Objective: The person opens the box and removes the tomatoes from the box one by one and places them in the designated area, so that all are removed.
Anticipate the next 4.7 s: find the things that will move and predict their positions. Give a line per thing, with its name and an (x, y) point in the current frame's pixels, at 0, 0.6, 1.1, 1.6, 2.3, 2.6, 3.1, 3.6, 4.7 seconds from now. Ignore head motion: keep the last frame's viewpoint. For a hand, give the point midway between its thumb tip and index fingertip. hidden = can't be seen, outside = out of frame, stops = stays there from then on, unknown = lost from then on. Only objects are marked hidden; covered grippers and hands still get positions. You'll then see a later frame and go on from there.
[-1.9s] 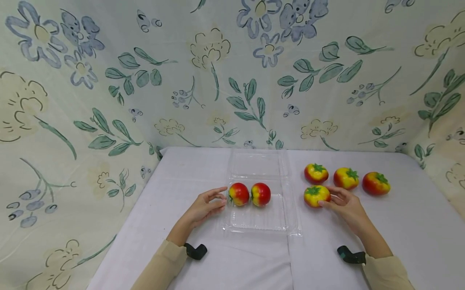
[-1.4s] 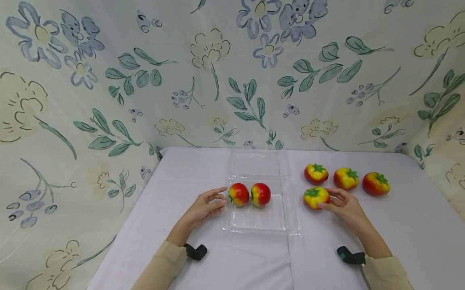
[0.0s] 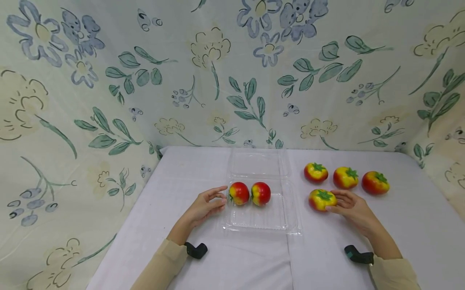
right hand: (333, 199) (334, 199) (331, 193) (322, 191) (298, 192) (288, 193) (278, 193) (270, 192) (263, 192)

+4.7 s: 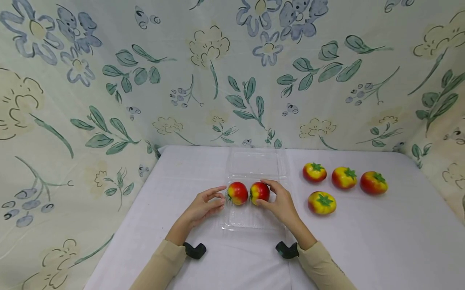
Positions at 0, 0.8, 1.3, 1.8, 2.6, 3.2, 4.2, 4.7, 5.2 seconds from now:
red and yellow tomato: (259, 193) (260, 193) (261, 194) (262, 195) (262, 193) (266, 194) (283, 190) (290, 189) (303, 188)
right hand: (262, 192) (262, 193) (263, 193) (264, 194) (267, 193) (273, 192) (293, 188) (302, 187) (316, 187)

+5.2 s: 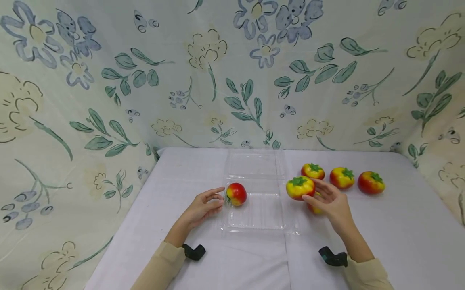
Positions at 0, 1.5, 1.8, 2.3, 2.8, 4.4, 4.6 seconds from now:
red and yellow tomato: (301, 188) (324, 186) (329, 185) (337, 186) (342, 189) (348, 197) (347, 199)
right hand: (314, 187) (338, 184) (342, 184) (351, 185) (357, 189) (359, 197) (358, 198)

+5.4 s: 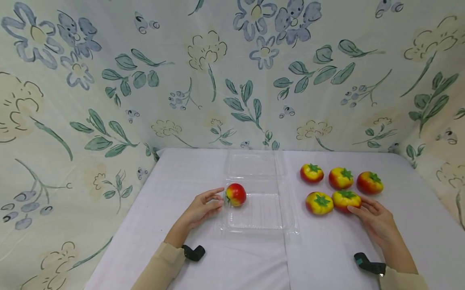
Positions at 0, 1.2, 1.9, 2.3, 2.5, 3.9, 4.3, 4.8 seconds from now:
right hand: (358, 201) (359, 202) (368, 195) (362, 189) (353, 187) (300, 188) (284, 188) (266, 191)

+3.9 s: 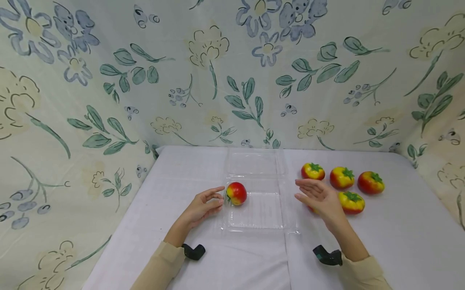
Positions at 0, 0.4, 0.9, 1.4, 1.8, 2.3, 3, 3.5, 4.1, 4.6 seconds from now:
right hand: (302, 187) (286, 188) (268, 191) (262, 192) (254, 192) (244, 192) (239, 190) (238, 191) (238, 193) (241, 193)

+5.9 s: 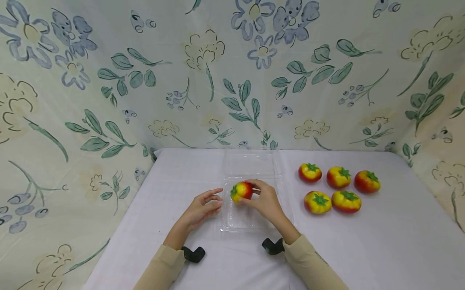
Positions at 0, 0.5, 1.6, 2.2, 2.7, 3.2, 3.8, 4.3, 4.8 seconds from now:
red and yellow tomato: (242, 193) (242, 191) (257, 193) (268, 193) (275, 193) (284, 193) (297, 190) (310, 190) (326, 188)
right hand: (245, 192) (248, 189) (266, 192) (277, 192) (285, 191) (293, 192) (309, 190) (322, 189) (339, 188)

